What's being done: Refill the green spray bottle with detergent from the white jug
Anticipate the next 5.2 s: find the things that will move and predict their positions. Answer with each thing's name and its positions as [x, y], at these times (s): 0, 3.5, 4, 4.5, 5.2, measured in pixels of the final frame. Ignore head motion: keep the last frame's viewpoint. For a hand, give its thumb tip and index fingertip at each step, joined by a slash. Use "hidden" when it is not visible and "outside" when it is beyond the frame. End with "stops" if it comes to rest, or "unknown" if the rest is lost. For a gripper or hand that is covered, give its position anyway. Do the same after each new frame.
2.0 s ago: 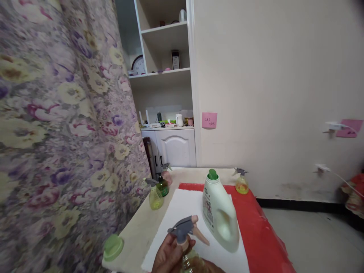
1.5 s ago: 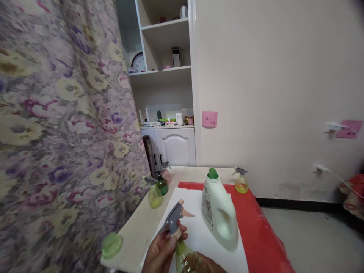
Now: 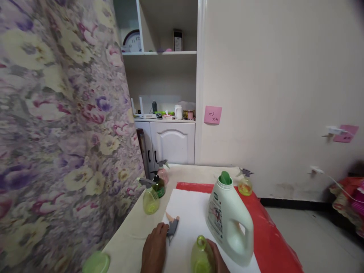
green translucent spray bottle: [201, 258] [199, 250] stops
white detergent jug: [229, 218] hidden [255, 248] stops
left hand: [161, 237]/[169, 229] [204, 246]/[206, 236] [205, 248]/[207, 238] stops

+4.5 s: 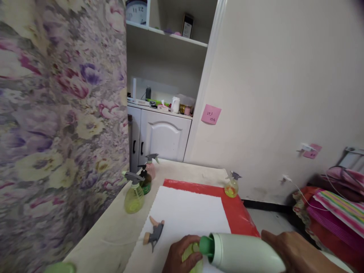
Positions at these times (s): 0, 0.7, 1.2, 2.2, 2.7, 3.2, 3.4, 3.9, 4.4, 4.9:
right hand: outside/[268, 265] [267, 272]/[267, 262] outside/[266, 260] outside/[270, 262] outside/[269, 260] outside/[268, 263] stops

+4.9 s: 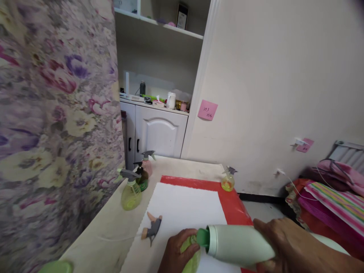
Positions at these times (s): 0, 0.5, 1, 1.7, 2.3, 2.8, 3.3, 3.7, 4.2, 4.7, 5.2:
grey and peach spray trigger head: [153, 228] [153, 228] [153, 228] [153, 228] [153, 228] [153, 228] [153, 228] [153, 228] [157, 222] [152, 229] [151, 219]
white detergent jug: [250, 246] [250, 245] [251, 246] [251, 246] [250, 246] [245, 239] [212, 206] [208, 208] stops
left hand: [197, 245]/[200, 235] [197, 245]/[199, 235] [198, 245]/[200, 235] [198, 244]/[200, 235] [196, 244]/[199, 234] [196, 244]/[201, 235] [187, 239]/[195, 233] unknown
right hand: [264, 267]/[259, 250] [263, 269]/[259, 249] [263, 266]/[258, 249] [264, 266]/[260, 250] [260, 263]/[258, 249] [254, 246]/[259, 240] [224, 207]/[227, 212] [220, 213]/[221, 212] unknown

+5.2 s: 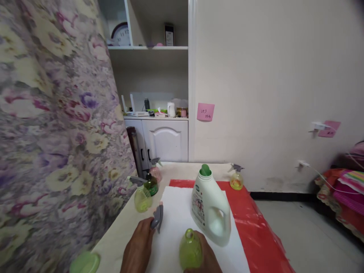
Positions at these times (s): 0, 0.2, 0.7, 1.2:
grey and peach spray trigger head: [158, 218] [142, 212] [151, 214] [175, 228]
left hand: [152, 229]/[155, 220] [145, 224]/[141, 211] [161, 225]/[159, 210] [185, 240]/[182, 225]
right hand: outside/[192, 233] outside/[192, 235] outside/[189, 236] outside/[188, 240]

